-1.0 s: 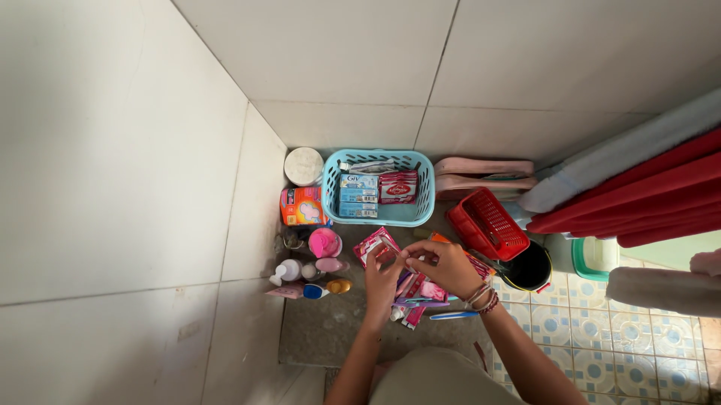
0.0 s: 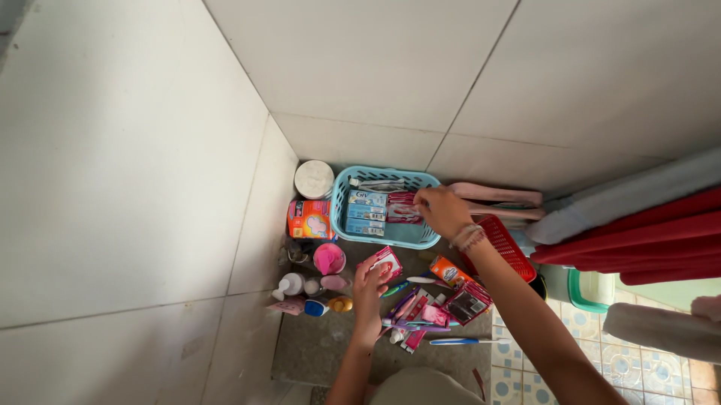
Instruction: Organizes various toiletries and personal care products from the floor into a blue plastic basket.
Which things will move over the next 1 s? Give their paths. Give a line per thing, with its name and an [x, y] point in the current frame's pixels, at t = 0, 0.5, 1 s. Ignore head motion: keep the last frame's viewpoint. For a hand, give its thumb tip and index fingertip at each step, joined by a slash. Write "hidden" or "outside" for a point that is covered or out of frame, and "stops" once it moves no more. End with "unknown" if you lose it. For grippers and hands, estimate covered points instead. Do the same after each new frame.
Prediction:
left hand: [378, 267]/[377, 258] [390, 256]/[383, 242] [393, 257]/[391, 247]

